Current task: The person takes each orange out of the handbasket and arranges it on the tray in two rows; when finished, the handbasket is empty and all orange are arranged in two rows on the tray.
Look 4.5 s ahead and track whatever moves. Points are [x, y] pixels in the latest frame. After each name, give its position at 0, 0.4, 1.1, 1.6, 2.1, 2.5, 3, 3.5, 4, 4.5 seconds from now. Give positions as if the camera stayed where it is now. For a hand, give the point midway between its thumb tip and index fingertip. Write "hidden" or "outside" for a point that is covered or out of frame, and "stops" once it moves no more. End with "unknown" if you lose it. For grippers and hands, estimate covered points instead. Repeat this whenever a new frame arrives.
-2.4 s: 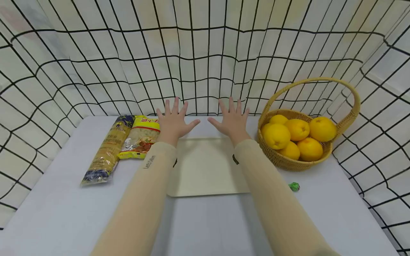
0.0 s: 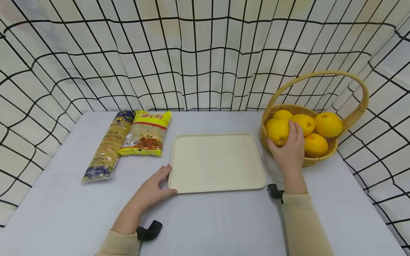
orange: [279, 132] [276, 131] [244, 124] [221, 126] [198, 133] [184, 135] stops
right hand: [271, 130] [268, 129] [236, 124] [214, 124] [191, 129] [176, 131] [172, 132] [172, 130] [174, 131] [179, 129]

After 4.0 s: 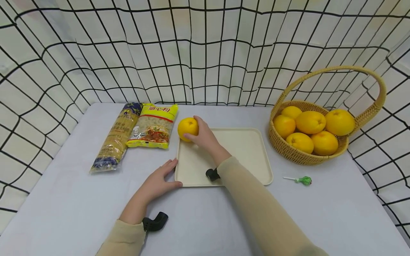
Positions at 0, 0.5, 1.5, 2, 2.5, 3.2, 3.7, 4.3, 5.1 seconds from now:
orange: [311, 122] [311, 122] [311, 122] [311, 122] [308, 121] [308, 121] [309, 120] [298, 118] [245, 120]
right hand: [182, 125] [186, 123] [283, 118] [299, 116] [299, 116] [301, 116] [303, 118] [293, 115] [237, 118]

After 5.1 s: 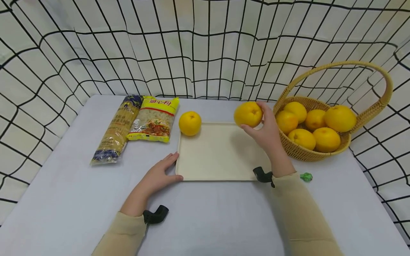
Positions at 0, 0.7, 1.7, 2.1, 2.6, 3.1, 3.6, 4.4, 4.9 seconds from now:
orange: [248, 115] [215, 120] [212, 124] stops
right hand: [240, 113] [208, 118] [205, 120] [205, 120] [207, 120] [252, 108] [316, 110] [330, 117] [329, 115]

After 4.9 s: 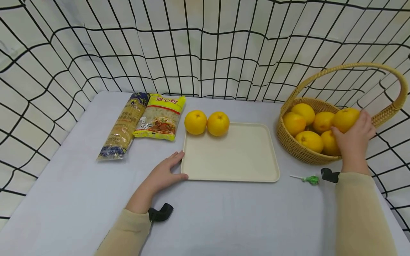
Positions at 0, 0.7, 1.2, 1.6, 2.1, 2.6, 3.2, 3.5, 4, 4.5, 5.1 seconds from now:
orange: [347, 121] [347, 120] [348, 120] [341, 116] [305, 109] [261, 115] [244, 122] [242, 123] stops
right hand: [338, 117] [340, 117] [342, 116] [335, 112] [296, 108] [254, 114] [239, 119] [236, 120] [235, 121] [236, 122] [267, 115]

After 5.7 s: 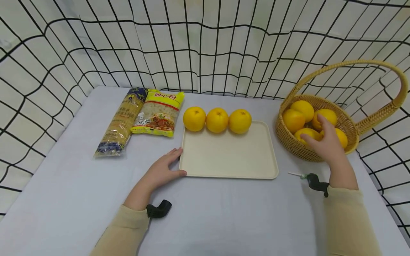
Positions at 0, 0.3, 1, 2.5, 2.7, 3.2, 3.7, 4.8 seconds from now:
orange: [307, 137] [307, 137] [308, 137] [315, 132] [312, 129] [312, 125] [286, 122] [265, 122]
right hand: [301, 123] [301, 127] [293, 131] [303, 124] [302, 123] [300, 120] [275, 116] [257, 119]

